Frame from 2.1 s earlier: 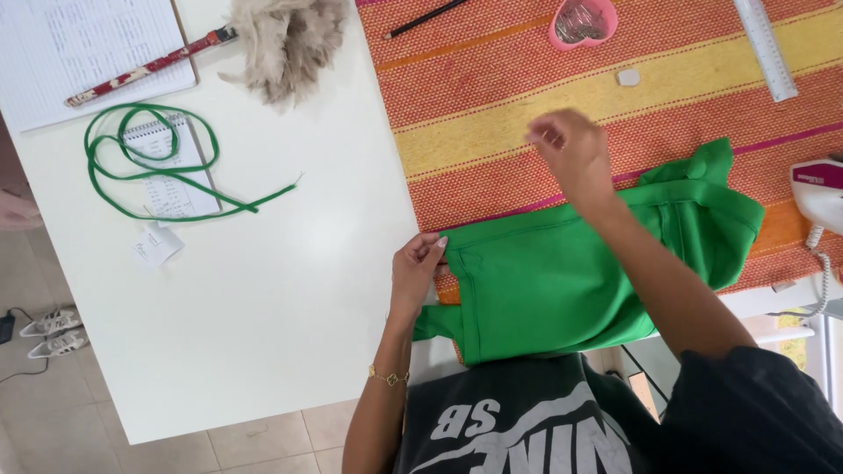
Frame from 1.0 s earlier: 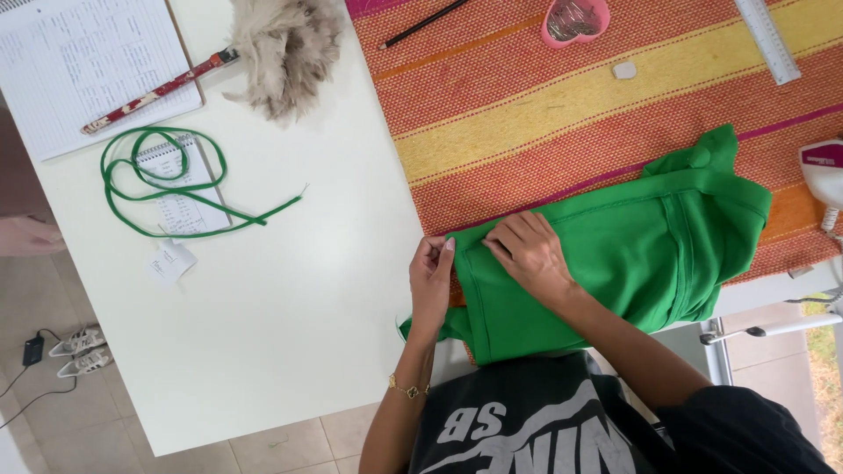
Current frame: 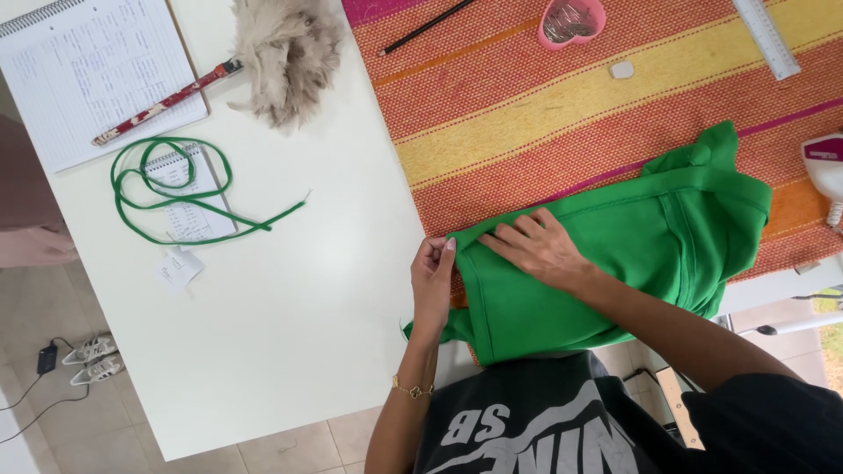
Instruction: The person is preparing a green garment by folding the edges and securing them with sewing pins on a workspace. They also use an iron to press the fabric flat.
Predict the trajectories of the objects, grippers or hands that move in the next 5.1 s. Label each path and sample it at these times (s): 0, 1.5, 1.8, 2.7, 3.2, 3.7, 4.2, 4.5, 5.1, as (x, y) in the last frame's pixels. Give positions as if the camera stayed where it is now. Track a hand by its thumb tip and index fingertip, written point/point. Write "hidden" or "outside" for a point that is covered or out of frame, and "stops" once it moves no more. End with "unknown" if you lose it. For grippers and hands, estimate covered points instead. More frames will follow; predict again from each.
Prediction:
left hand: (449, 240)/(456, 248) (448, 243)/(448, 240) (452, 248)/(452, 242) (451, 251)/(448, 244) (448, 247)/(451, 229) (458, 233)/(455, 224) (459, 231)/(450, 222) (465, 228)/(459, 203) (544, 209)/(551, 199)
right hand: (491, 240)/(491, 240) (546, 111)/(551, 110) (467, 249)/(466, 239) (494, 176)/(490, 164) (478, 237)/(469, 226) (473, 230)/(475, 221) (483, 226)/(487, 224) (542, 158)/(549, 149) (582, 199)/(577, 185)

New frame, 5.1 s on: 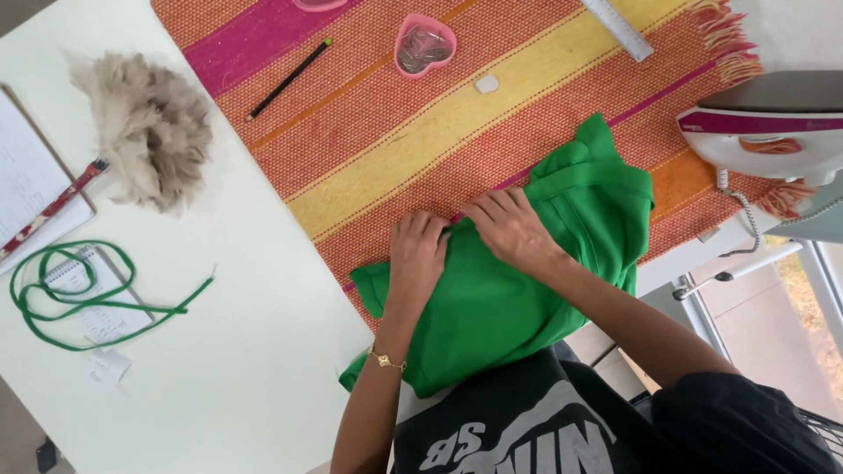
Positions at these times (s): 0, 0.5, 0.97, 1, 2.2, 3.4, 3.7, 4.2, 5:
green garment: (507, 279) (509, 276) (510, 280) (510, 281) (528, 270) (528, 273) (531, 270) (539, 260) (542, 260)
left hand: (445, 238)/(448, 227) (451, 233)/(455, 215) (459, 233)/(459, 208) (460, 234)/(460, 209) (537, 202)/(546, 178) (557, 192)/(550, 185) (560, 206)/(550, 177) (554, 189)/(557, 180) (558, 184)/(556, 179)
right hand: (475, 223)/(467, 211) (471, 217)/(477, 222) (468, 222)/(479, 228) (469, 222)/(479, 228) (578, 175)/(571, 170) (586, 192)/(591, 193) (488, 137)/(495, 131) (575, 177)/(572, 153) (583, 174)/(585, 175)

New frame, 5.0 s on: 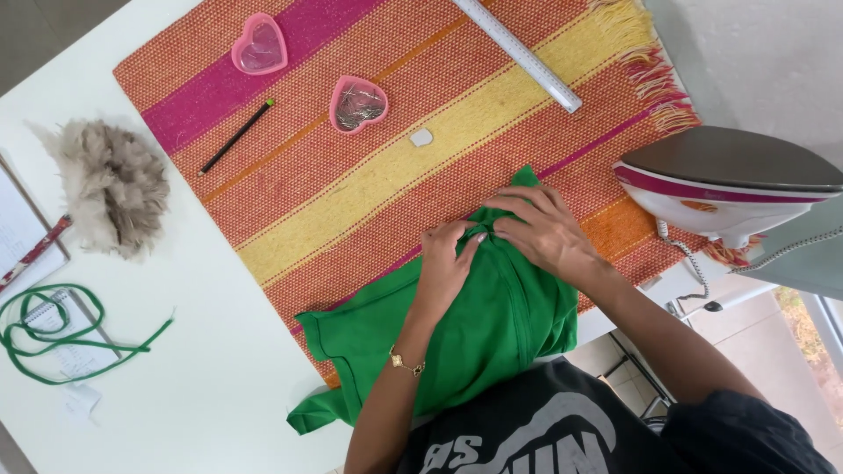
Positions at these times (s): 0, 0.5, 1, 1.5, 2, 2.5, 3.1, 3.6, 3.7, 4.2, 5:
green garment: (461, 313) (459, 314) (460, 317) (460, 318) (461, 319) (463, 318) (464, 315) (452, 319) (444, 321) (440, 328) (449, 322)
left hand: (483, 235)/(483, 229) (475, 232)/(483, 225) (488, 238)/(487, 234) (487, 241)/(486, 233) (490, 240)/(487, 233) (489, 241)/(483, 235) (484, 236)/(480, 224) (456, 266)/(441, 249) (432, 275)/(421, 260) (387, 290)/(390, 284) (389, 298)/(387, 287)
right hand: (494, 231)/(500, 231) (517, 244)/(518, 242) (500, 257)/(502, 260) (501, 254)/(504, 257) (502, 256)/(506, 259) (495, 258)/(497, 258) (499, 250)/(507, 244) (432, 203)/(429, 192) (432, 203)/(433, 194) (408, 290)/(403, 279) (402, 305)/(402, 300)

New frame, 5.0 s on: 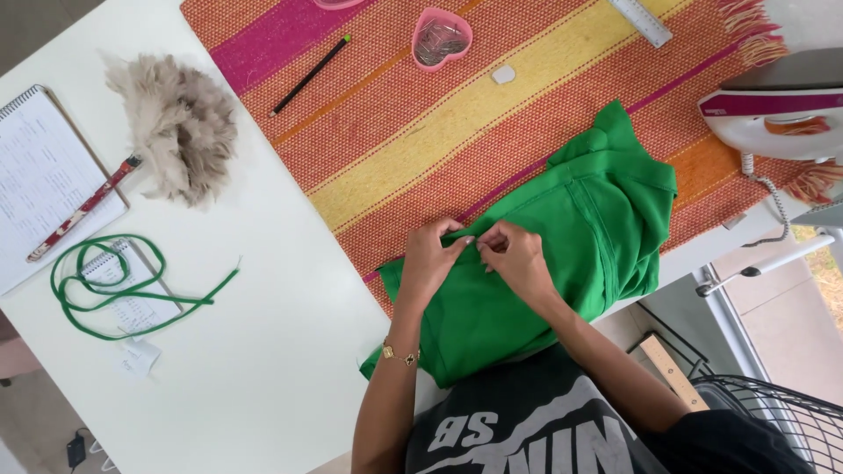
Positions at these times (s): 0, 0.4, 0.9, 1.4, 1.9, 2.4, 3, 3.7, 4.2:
green garment: (533, 263) (547, 261) (549, 258) (529, 264) (514, 268) stops
metal sewing pin: hidden hidden hidden hidden (499, 139) (392, 298) stops
left hand: (471, 240)/(467, 231) (473, 233)/(461, 228) (467, 232)/(452, 222) (446, 251)/(435, 233) (380, 268)/(386, 266) (380, 283)/(378, 273) (381, 288)/(379, 281) stops
right hand: (481, 249)/(481, 244) (478, 247)/(489, 241) (479, 243)/(496, 245) (501, 140)/(503, 122) (497, 143)/(501, 140) (398, 298)/(406, 287) (398, 299)/(406, 285) (395, 297)/(408, 292) (392, 298)/(417, 303)

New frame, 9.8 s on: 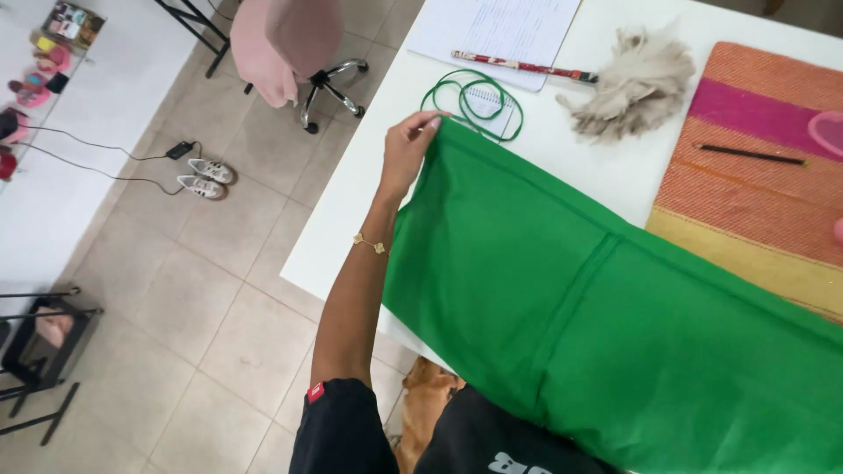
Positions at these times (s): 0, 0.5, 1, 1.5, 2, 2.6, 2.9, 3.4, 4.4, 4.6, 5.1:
green garment: (599, 316) (553, 288) (556, 260) (553, 272) (547, 271) (545, 273) (545, 273) (536, 283) (524, 262) (523, 261) (536, 276)
left hand: (438, 121)/(449, 116) (496, 151)/(493, 136) (413, 283)/(417, 278) (371, 264)/(376, 257) (366, 272)/(358, 262) (380, 276)/(382, 270) (381, 272)/(382, 272) (394, 273)/(388, 272) (383, 282)/(382, 275) (388, 292)/(389, 293) (432, 305)/(432, 316)

